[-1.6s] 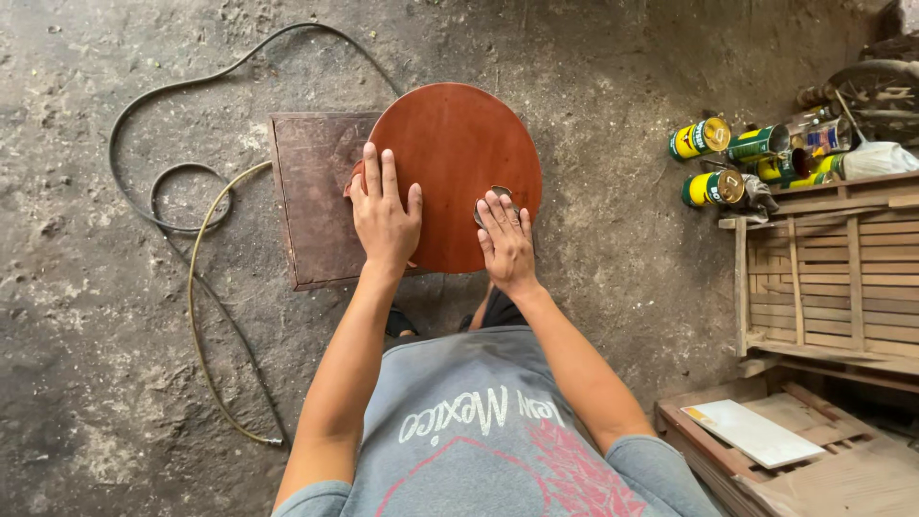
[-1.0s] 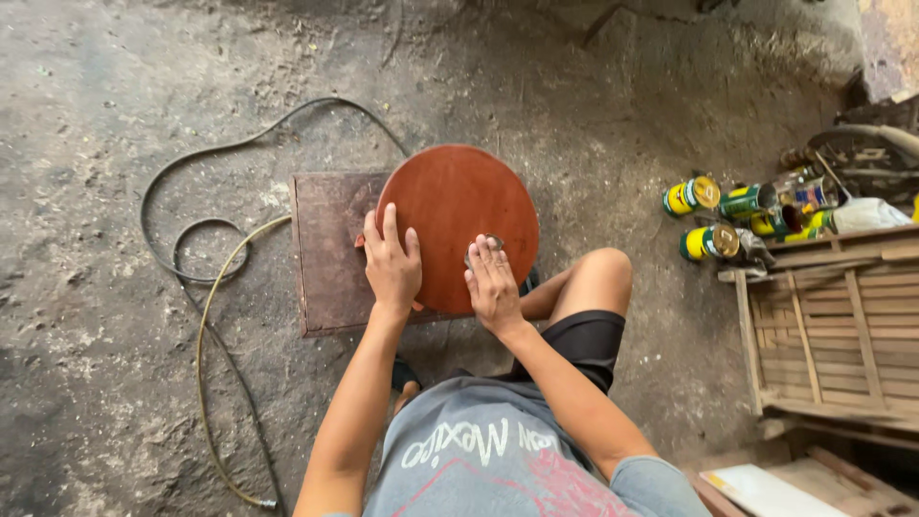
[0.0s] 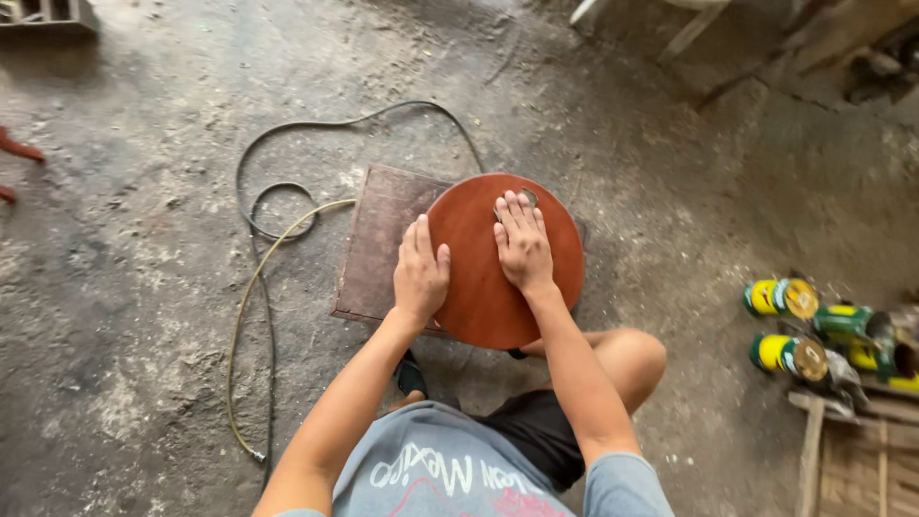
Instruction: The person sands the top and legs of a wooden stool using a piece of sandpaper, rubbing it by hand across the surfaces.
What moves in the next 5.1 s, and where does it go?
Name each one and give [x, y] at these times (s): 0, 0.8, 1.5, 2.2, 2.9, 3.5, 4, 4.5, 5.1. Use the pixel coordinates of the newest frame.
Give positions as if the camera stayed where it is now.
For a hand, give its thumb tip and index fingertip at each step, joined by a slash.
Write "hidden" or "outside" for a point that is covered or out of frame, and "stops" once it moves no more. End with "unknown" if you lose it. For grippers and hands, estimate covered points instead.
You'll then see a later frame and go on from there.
dark grey sandpaper piece: [517, 207] [519, 208] [617, 168] [637, 162] stops
left hand: [448, 248]/[424, 216] [472, 185]/[458, 191] [509, 205]/[514, 184] [545, 192]/[525, 184] [554, 191]/[534, 182] [548, 176]/[545, 175] [544, 177]/[549, 175] [542, 178]/[541, 179] [549, 180]/[538, 183]
right hand: [501, 227]/[503, 203] [496, 226]/[497, 205] [636, 163]/[634, 158] [641, 166]/[641, 175] stops

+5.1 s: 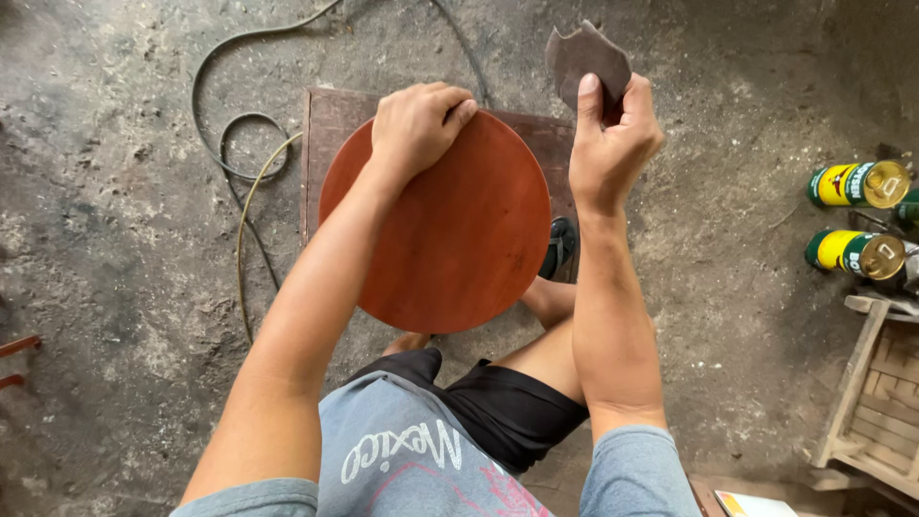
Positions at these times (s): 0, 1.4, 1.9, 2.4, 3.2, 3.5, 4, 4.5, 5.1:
dark grey sandpaper piece: [587, 66] [480, 126] [451, 137] [450, 132] [439, 133] [450, 126] [435, 132] [435, 136] [436, 149]
left hand: [472, 102]/[463, 105] [435, 75]/[427, 98] [423, 91]/[412, 105] [328, 186]/[319, 190] [393, 101]/[375, 115] [401, 87]/[381, 114] stops
right hand: [592, 74]/[601, 81] [486, 143]/[470, 102] [433, 168]/[444, 122] [427, 166]/[434, 121] [435, 147]/[430, 122] [451, 134]/[450, 107] [454, 145]/[441, 113] [433, 142]/[433, 118] [429, 155]/[427, 125]

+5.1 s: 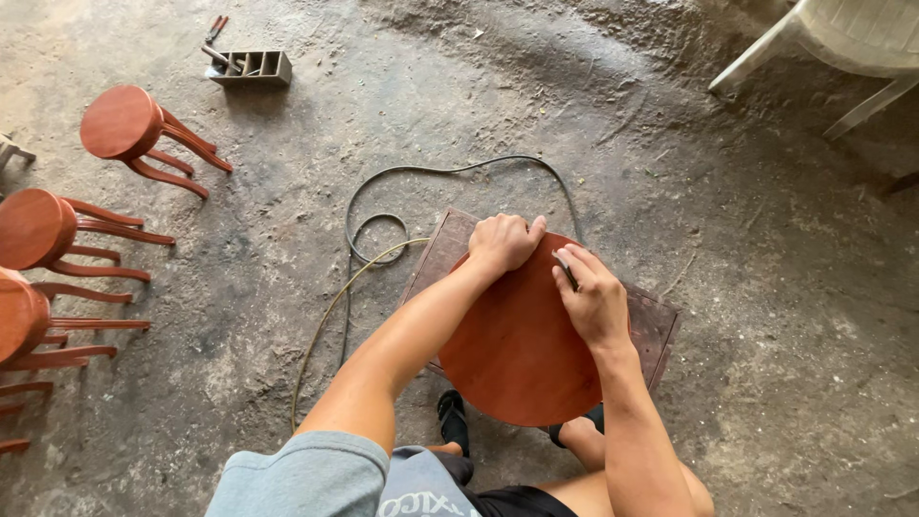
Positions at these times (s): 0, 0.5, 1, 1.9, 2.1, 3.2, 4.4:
dark grey sandpaper piece: [564, 266] [568, 262] [567, 265] [589, 256] [588, 253] [535, 289] [474, 341]
left hand: [543, 221]/[520, 239] [542, 220]/[520, 237] [544, 221]/[522, 237] [544, 222]/[520, 239] [545, 223]/[523, 238] [538, 226]/[530, 241] [499, 413]/[463, 356]
right hand: [557, 269]/[563, 247] [563, 265]/[565, 250] [563, 265]/[564, 250] [581, 261]/[590, 231] [581, 261]/[587, 233] [519, 307]/[525, 278] [478, 366]/[465, 342]

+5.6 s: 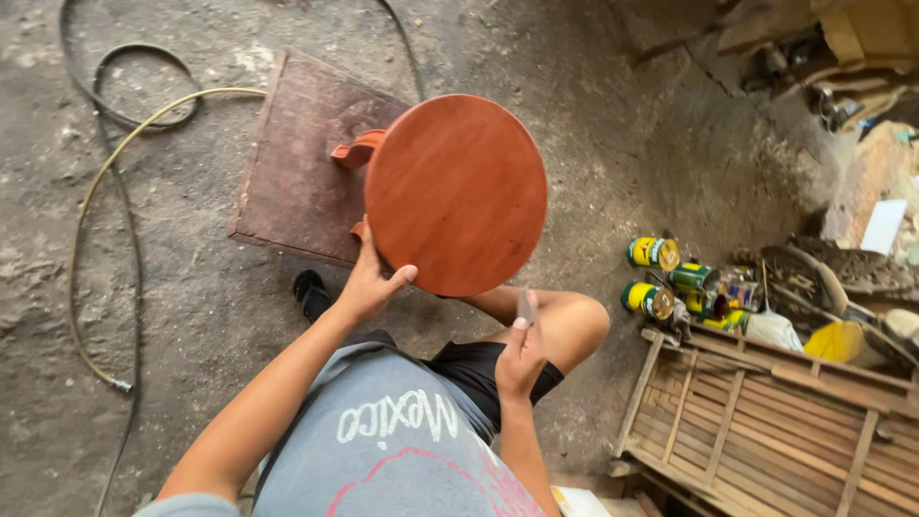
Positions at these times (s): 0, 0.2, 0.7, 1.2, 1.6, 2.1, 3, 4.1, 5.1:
dark grey sandpaper piece: [527, 309] [475, 258] [393, 220] [434, 308] [330, 188] [327, 132] [452, 118] [426, 174] [476, 105]
left hand: [414, 272]/[360, 210] [422, 285]/[374, 216] [413, 270]/[388, 224] [413, 303]/[398, 240] [318, 209]/[328, 170] [331, 142]/[336, 115] [412, 145]/[407, 99] [420, 65]/[404, 87] [401, 52]/[388, 73]
right hand: [517, 319]/[522, 298] [469, 279]/[471, 250] [396, 248]/[389, 217] [449, 299]/[443, 294] [401, 227]/[404, 222] [413, 213]/[410, 212] [453, 127]/[445, 111] [435, 180]/[423, 156] [493, 91]/[499, 79]

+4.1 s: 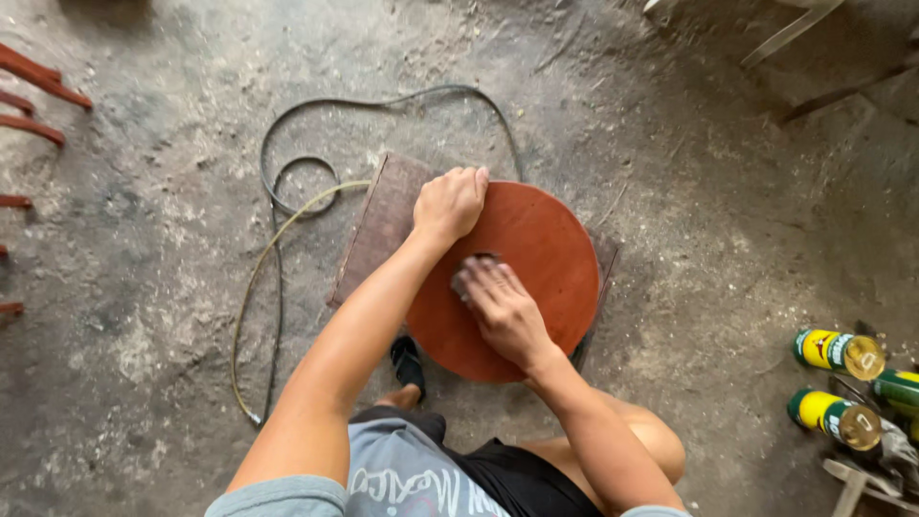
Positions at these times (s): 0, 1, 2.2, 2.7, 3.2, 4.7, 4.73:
dark grey sandpaper piece: [477, 277] [528, 212] [572, 213] [624, 203] [651, 201] [621, 209] [621, 206]
left hand: [484, 167]/[473, 184] [468, 155]/[460, 172] [478, 162]/[469, 179] [510, 216]/[511, 181] [502, 371]/[515, 315] [364, 243]/[423, 234] [364, 247]/[418, 243]
right hand: [486, 283]/[475, 260] [546, 198]/[554, 185] [582, 200]/[587, 193] [651, 192]/[640, 195] [678, 193]/[669, 192] [643, 196]/[639, 197] [641, 196]/[638, 197]

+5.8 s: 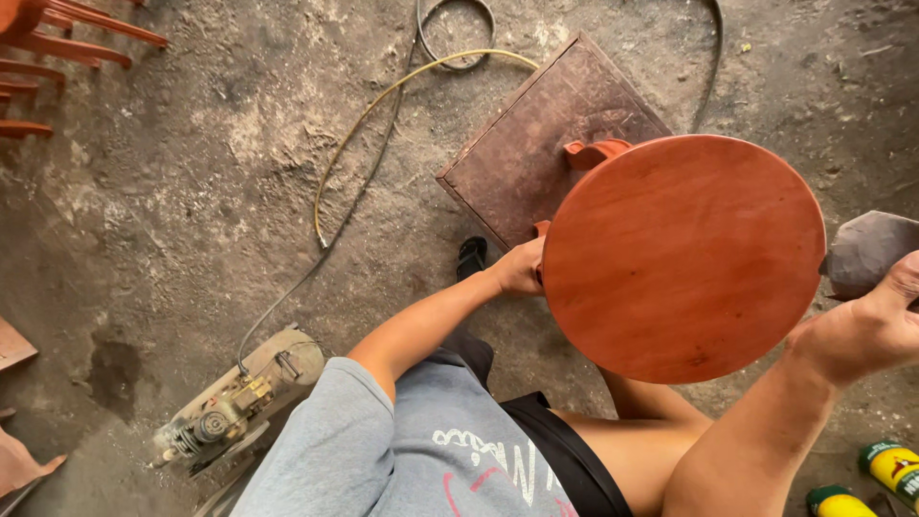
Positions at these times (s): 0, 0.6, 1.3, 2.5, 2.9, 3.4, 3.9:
dark grey sandpaper piece: [872, 254] [850, 256] [766, 230] [710, 239] [729, 258] [758, 225] [813, 250]
left hand: [563, 286]/[579, 253] [570, 264]/[578, 229] [584, 238]/[587, 211] [617, 194]/[627, 160] [649, 181]/[658, 167] [666, 199]/[668, 192] [653, 199]/[654, 194]
right hand: [913, 270]/[886, 263] [879, 259]/[869, 258] [792, 237]/[797, 224] [731, 228]/[747, 225] [745, 252]/[760, 241] [771, 220]/[781, 209] [818, 253]/[835, 241]

